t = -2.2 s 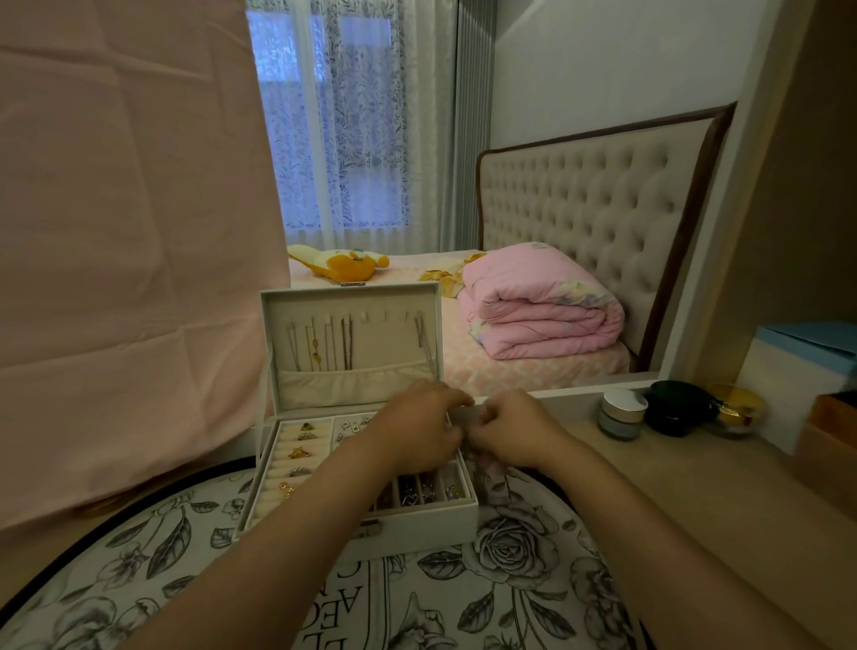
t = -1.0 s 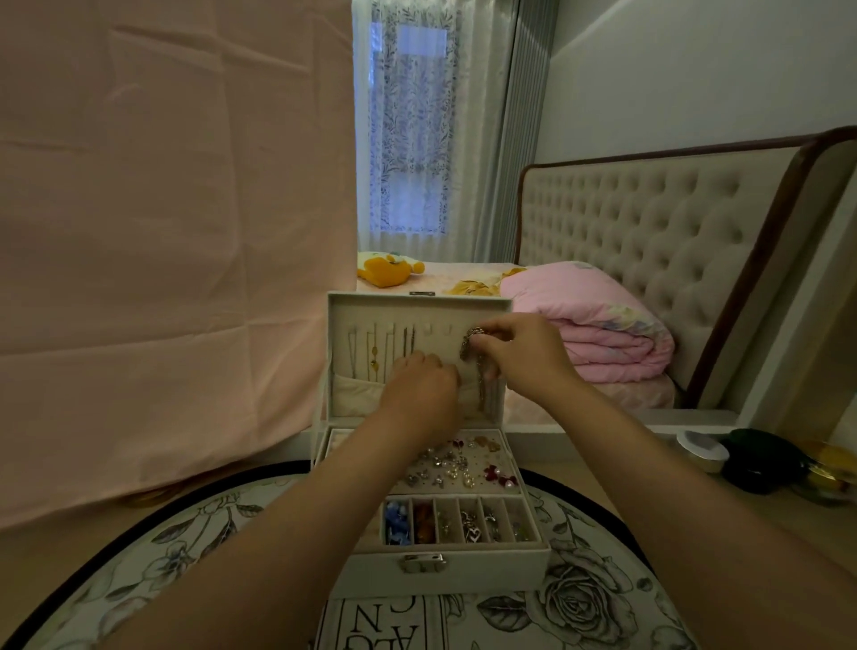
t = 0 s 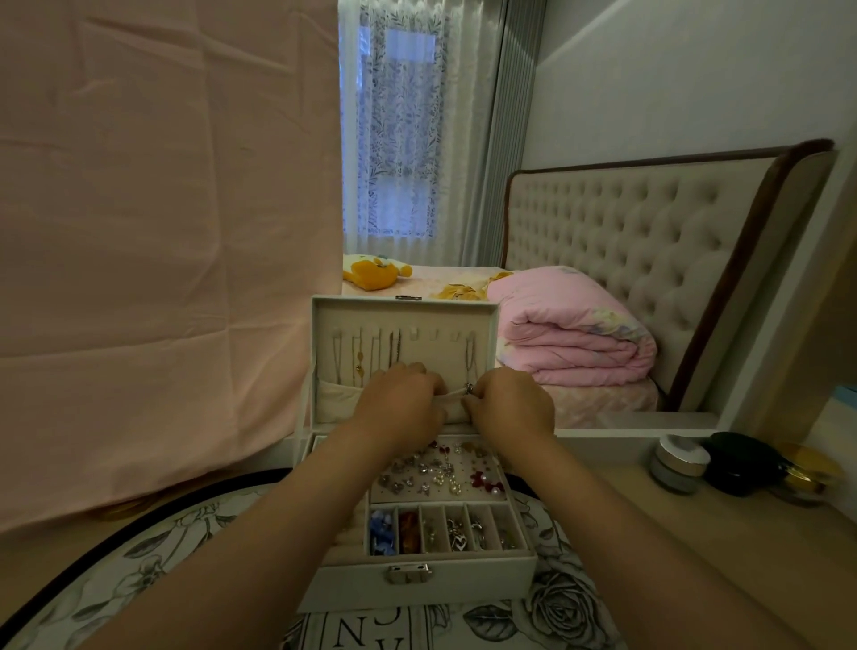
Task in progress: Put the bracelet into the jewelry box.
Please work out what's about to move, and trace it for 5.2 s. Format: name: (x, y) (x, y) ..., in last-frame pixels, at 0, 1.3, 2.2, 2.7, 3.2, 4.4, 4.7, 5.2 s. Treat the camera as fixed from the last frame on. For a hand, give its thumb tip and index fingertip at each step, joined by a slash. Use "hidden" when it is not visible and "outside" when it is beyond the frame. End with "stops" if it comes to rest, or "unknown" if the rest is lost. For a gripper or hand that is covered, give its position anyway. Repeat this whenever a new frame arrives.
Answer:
left hand: (444, 398)/(446, 383) (446, 404)/(446, 386) (271, 512)/(278, 487) outside outside/(259, 640) (339, 644)/(340, 645) (317, 598)/(318, 603) outside
right hand: (468, 392)/(477, 403) (460, 381)/(448, 380) (288, 542)/(270, 532) outside outside (383, 649)/outside (390, 600)/(375, 636) (412, 628)/outside

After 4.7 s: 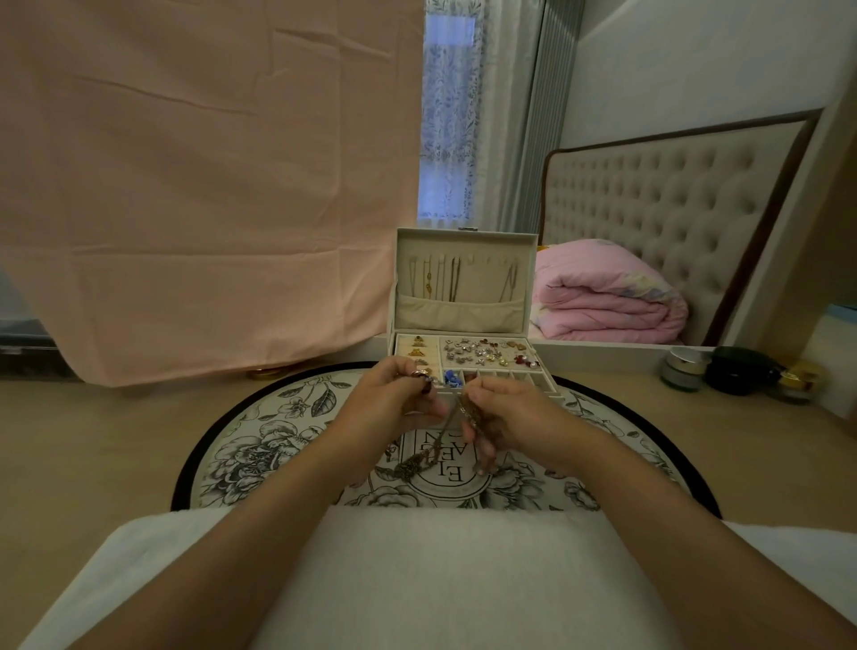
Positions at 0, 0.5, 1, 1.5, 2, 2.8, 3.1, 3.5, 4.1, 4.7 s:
tangled bunch of chain bracelets with charms: (434, 444) (423, 462) (463, 471) (452, 461) (473, 432) (446, 446) (429, 448) (444, 460) (459, 423) (419, 452)
left hand: (422, 384)/(426, 380) (376, 431)/(401, 444) (438, 451)/(439, 442) (368, 427)/(387, 419) (450, 416)/(461, 415) (428, 406)/(430, 426) (424, 403)/(426, 425) (447, 412)/(447, 433) (428, 385)/(432, 416) (416, 416)/(421, 420)
right hand: (466, 393)/(457, 412) (478, 421)/(483, 437) (470, 421)/(469, 429) (476, 460)/(477, 459) (470, 407)/(467, 424) (479, 437)/(465, 425) (474, 414)/(468, 422) (462, 445)/(444, 432) (462, 387)/(458, 415) (472, 395)/(509, 412)

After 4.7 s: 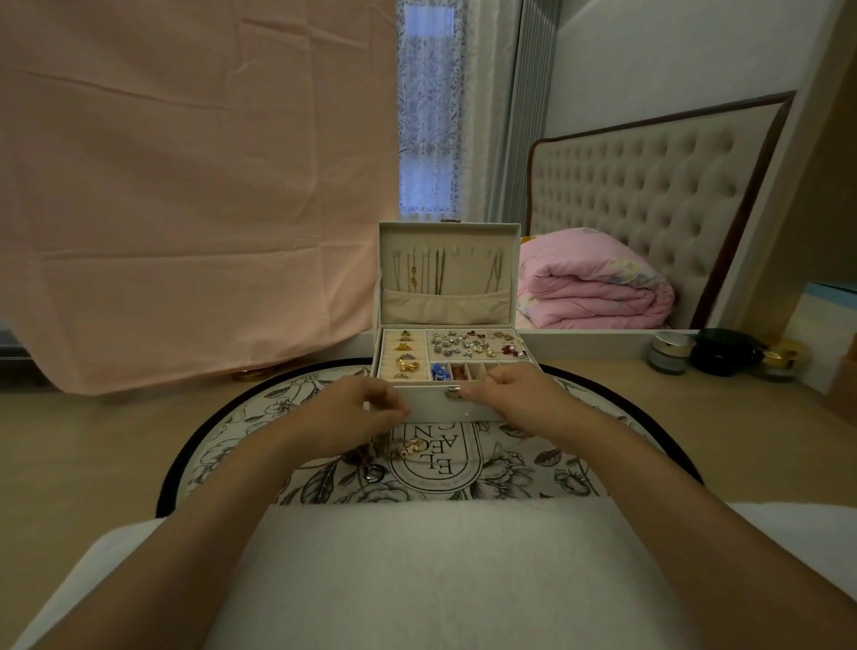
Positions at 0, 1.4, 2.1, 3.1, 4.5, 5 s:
tangled bunch of chain bracelets with charms: (407, 446) (423, 449) (430, 424) (412, 409) (444, 452) (436, 432)
left hand: (403, 411)/(408, 414) (373, 435)/(403, 439) (423, 391)/(426, 406) (374, 353)/(384, 377) (433, 435)/(434, 443) (433, 396)/(434, 406)
right hand: (459, 388)/(496, 402) (495, 460)/(489, 450) (456, 377)/(458, 393) (454, 440)/(454, 440) (459, 438)/(459, 445) (449, 390)/(446, 405)

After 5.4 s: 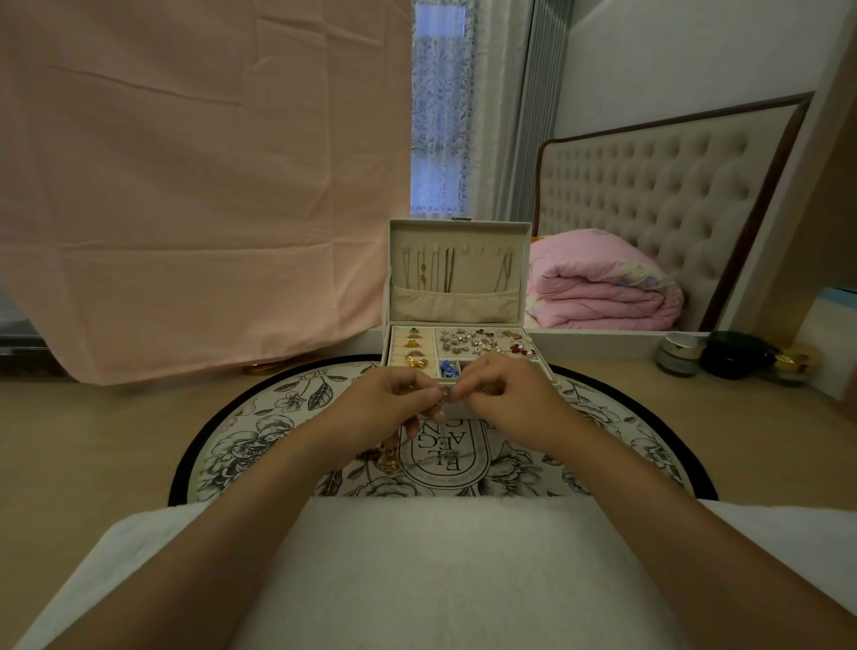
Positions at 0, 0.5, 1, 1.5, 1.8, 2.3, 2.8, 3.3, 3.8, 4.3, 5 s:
tangled bunch of chain bracelets with charms: (423, 436) (435, 437) (431, 438) (423, 439) (426, 421) (425, 421) (430, 444) (395, 449) (414, 431) (410, 445) (402, 382)
left hand: (437, 392)/(445, 399) (435, 396)/(438, 410) (430, 380)/(439, 385) (446, 397)/(439, 417) (414, 409)/(400, 429) (415, 383)/(407, 403) (420, 398)/(422, 400) (378, 455)/(385, 443) (405, 396)/(418, 406) (398, 417)/(396, 417) (385, 362)/(393, 347)
right hand: (462, 395)/(445, 396) (449, 398)/(450, 415) (446, 391)/(442, 390) (451, 397)/(450, 418) (452, 398)/(477, 416) (465, 385)/(498, 389) (497, 436)/(478, 424) (427, 451)/(410, 447) (422, 451)/(428, 448) (479, 441)/(486, 443) (427, 388)/(409, 398)

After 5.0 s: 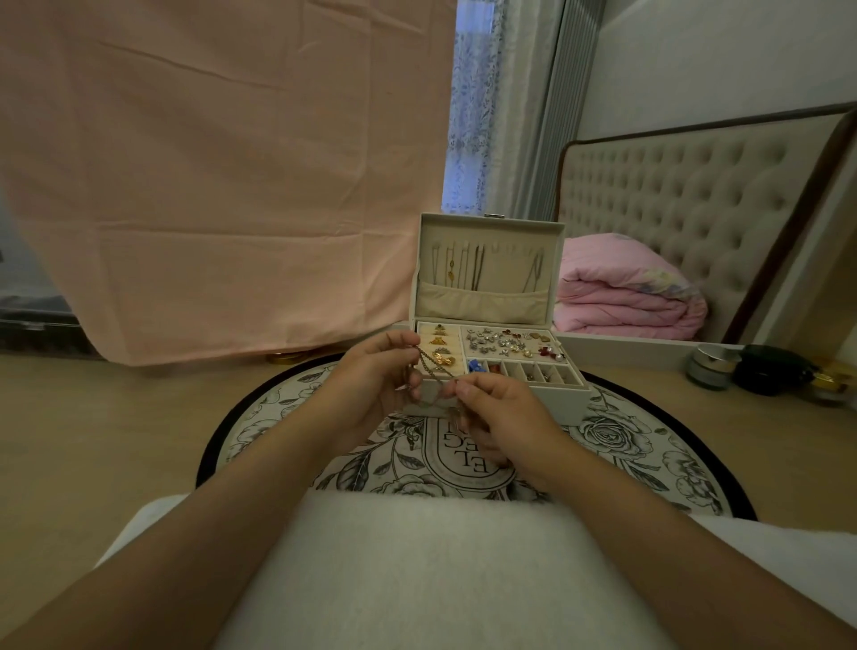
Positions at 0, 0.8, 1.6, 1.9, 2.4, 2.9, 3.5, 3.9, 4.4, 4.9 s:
tangled bunch of chain bracelets with charms: (434, 379) (420, 421) (460, 416) (465, 417) (449, 416) (459, 411) (447, 441) (447, 418) (445, 427) (438, 419)
left hand: (417, 358)/(426, 344) (373, 404)/(382, 422) (445, 403)/(456, 405) (460, 417)/(461, 408) (443, 386)/(441, 402) (444, 409)/(455, 404) (451, 413)/(447, 414) (437, 377)/(451, 389) (434, 393)/(441, 386) (427, 355)/(434, 374)
right hand: (458, 387)/(440, 396) (456, 406)/(451, 420) (459, 390)/(460, 416) (462, 383)/(470, 423) (457, 404)/(448, 408) (467, 380)/(462, 393) (449, 402)/(447, 419) (461, 400)/(465, 418) (458, 393)/(462, 411) (445, 421)/(450, 441)

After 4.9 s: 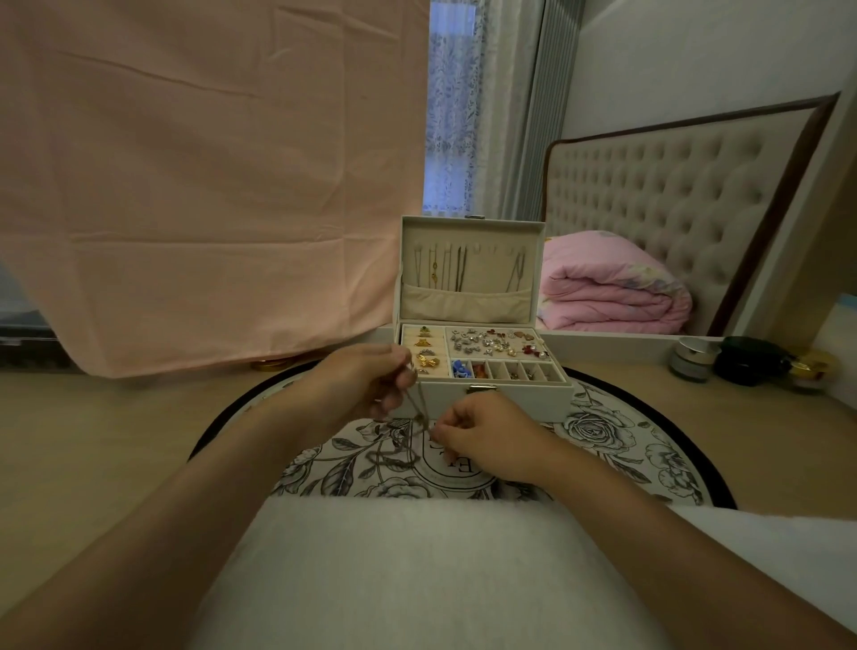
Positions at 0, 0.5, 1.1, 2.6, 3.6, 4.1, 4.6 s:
tangled bunch of chain bracelets with charms: (420, 421) (403, 427) (439, 437) (419, 425) (423, 443) (435, 443) (436, 431)
left hand: (407, 357)/(415, 376) (417, 375)/(410, 391) (433, 371)/(442, 365) (353, 358)/(356, 375) (374, 375)/(374, 389) (393, 400)/(388, 413) (424, 365)/(423, 373)
right hand: (428, 422)/(434, 441) (426, 430)/(428, 438) (441, 390)/(424, 366) (447, 401)/(437, 385) (455, 391)/(446, 411) (453, 410)/(444, 413) (437, 381)/(429, 391)

